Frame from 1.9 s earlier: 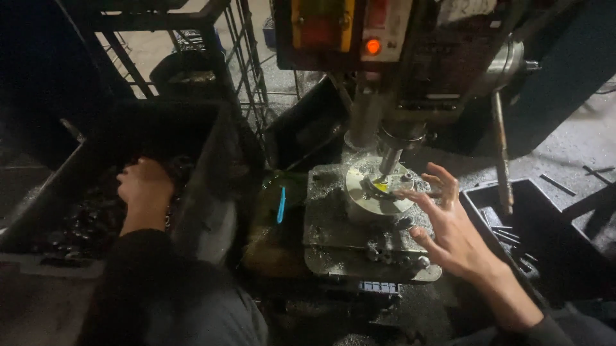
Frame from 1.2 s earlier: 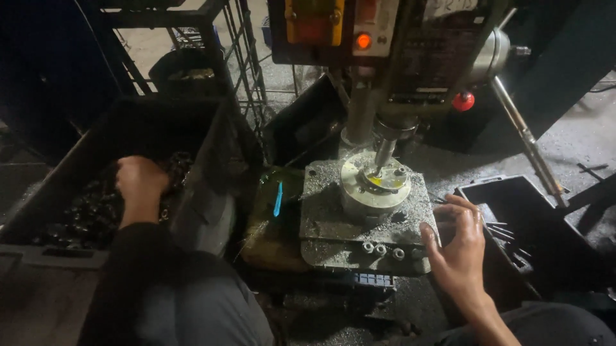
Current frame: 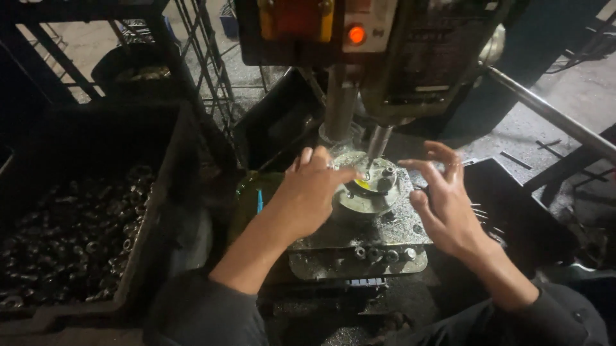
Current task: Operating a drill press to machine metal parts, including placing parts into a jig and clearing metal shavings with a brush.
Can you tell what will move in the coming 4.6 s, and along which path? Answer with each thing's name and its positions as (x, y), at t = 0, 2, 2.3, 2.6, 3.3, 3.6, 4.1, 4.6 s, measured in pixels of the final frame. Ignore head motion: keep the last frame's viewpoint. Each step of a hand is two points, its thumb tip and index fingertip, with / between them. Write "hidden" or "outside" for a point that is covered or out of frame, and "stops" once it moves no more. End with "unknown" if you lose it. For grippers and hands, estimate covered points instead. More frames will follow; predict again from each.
left hand: (324, 186)/(353, 180) (325, 188)/(349, 166) (326, 189)/(343, 162) (324, 199)/(351, 193) (359, 187)/(352, 178) (352, 190)/(349, 177) (533, 295)/(547, 302) (482, 290)/(510, 270)
right hand: (410, 192)/(402, 163) (395, 247)/(376, 216) (386, 251)/(394, 214) (386, 253)/(401, 219) (387, 258)/(407, 226) (403, 254)/(408, 228) (401, 256)/(391, 250) (388, 301)/(390, 277)

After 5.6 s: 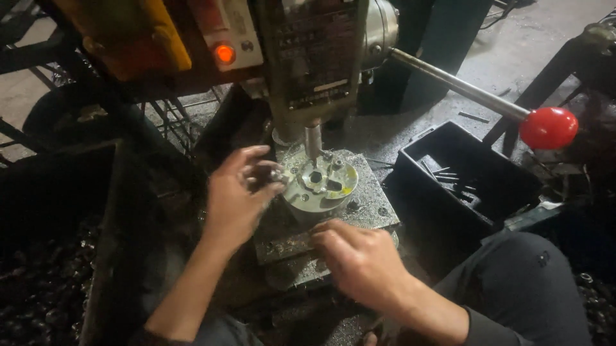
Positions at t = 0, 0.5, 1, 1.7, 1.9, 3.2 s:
small steel nut: (277, 175) (318, 174) stops
left hand: (284, 188)/(271, 152) (310, 180)/(305, 143) (307, 175)/(301, 158) (217, 185)/(203, 176) (222, 215)/(200, 212) (237, 257)/(204, 222)
right hand: (320, 241)/(316, 239) (373, 225)/(369, 223) (373, 233)/(372, 203) (362, 260)/(354, 198) (363, 252)/(363, 212) (361, 252)/(361, 236)

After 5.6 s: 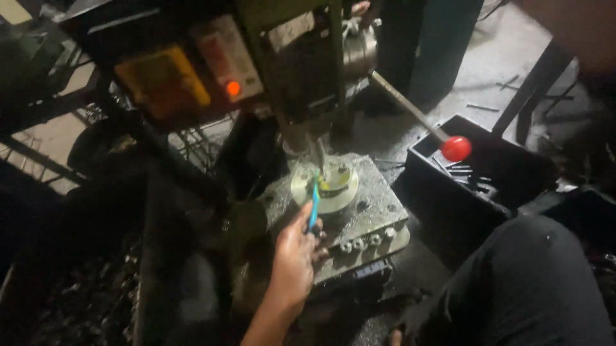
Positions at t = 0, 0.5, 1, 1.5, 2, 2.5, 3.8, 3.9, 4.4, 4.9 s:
blue toothbrush: (314, 206) (313, 201) (249, 187) (250, 221) (251, 218) (247, 233) stops
drill press feed handle with red knobs: hidden (454, 54) (446, 76) (444, 79) (440, 88) (437, 79) stops
left hand: (312, 232)/(310, 201) (310, 231)/(307, 196) (251, 229)/(247, 192) (252, 252)/(247, 230) (263, 245)/(245, 221) (231, 227)/(207, 223) (117, 297)/(111, 292) (119, 295)/(110, 294) (115, 252)/(110, 243) (122, 246)/(122, 241)

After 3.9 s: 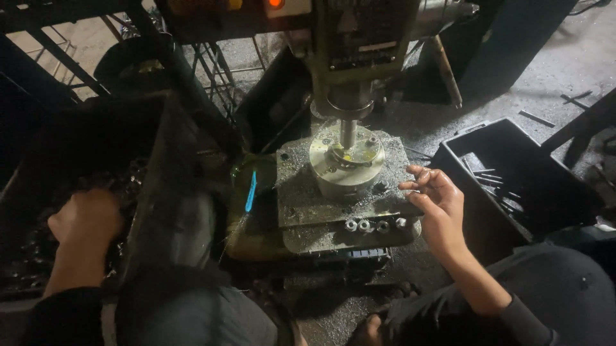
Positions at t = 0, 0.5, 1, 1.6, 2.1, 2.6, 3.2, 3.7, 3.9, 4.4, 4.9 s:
small steel nut: hidden hidden (128, 170) (240, 155) (257, 144) (273, 158) stops
left hand: (114, 218)/(106, 215) (114, 176)/(110, 165) (122, 172)/(122, 166) (223, 153)/(231, 141) (258, 151)/(257, 140) (271, 166)/(271, 149) (272, 169)/(271, 159) (268, 168)/(269, 161) (269, 168)/(270, 161) (268, 172)/(269, 162) (269, 156)/(278, 152)
right hand: (413, 195)/(421, 189) (413, 195)/(417, 190) (411, 195)/(419, 192) (403, 203)/(409, 189) (380, 206)/(384, 173) (392, 181)/(421, 161) (385, 152)/(400, 127) (384, 157)/(378, 125) (370, 202)/(352, 162) (395, 164)/(402, 164) (303, 245)/(304, 196)

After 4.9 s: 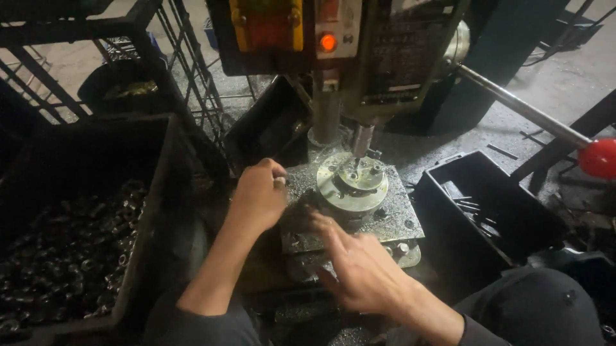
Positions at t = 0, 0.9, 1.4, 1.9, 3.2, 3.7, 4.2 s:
round jig swivel plate: (361, 177) (361, 177) (361, 177) (361, 178) (373, 182) stops
small steel nut: (353, 176) (353, 176) (353, 176) (353, 176) (346, 180) (474, 215) hidden
small steel nut: (280, 181) (264, 162) hidden hidden hidden (322, 182) (295, 178)
left hand: (279, 179)/(287, 176) (260, 185)/(275, 159) (325, 192)/(332, 167) (316, 186)/(332, 165) (354, 188)/(346, 182) (338, 195)/(343, 181) (295, 187)/(311, 173)
right hand: (317, 268)/(318, 219) (298, 245)/(288, 211) (368, 239)/(369, 215) (366, 243)/(386, 214) (372, 237)/(364, 218) (544, 254)/(527, 242) outside

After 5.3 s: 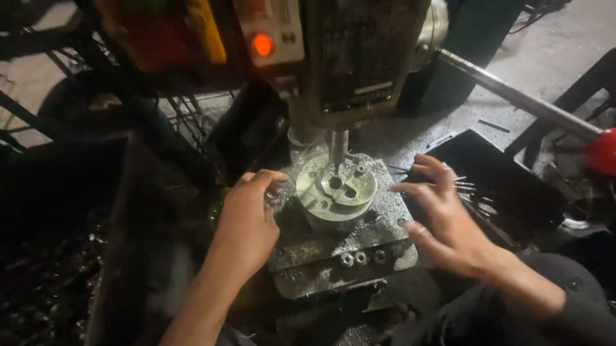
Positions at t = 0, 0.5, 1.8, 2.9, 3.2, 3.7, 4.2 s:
blue toothbrush: (233, 230) (233, 230) (233, 230) (235, 221) (235, 218) (227, 217) (218, 210)
small steel nut: (273, 192) (294, 183) (329, 184) (338, 182) stops
left hand: (261, 211)/(288, 180) (295, 190)/(299, 150) (321, 178)/(327, 172) (242, 189)/(245, 159) (247, 231)/(212, 218) (240, 247)/(221, 224) (230, 267)/(205, 224)
right hand: (405, 225)/(390, 190) (392, 164)/(413, 126) (387, 215)/(388, 199) (379, 234)/(372, 200) (394, 223)/(387, 222) (388, 224)/(389, 225) (395, 218)/(395, 224)

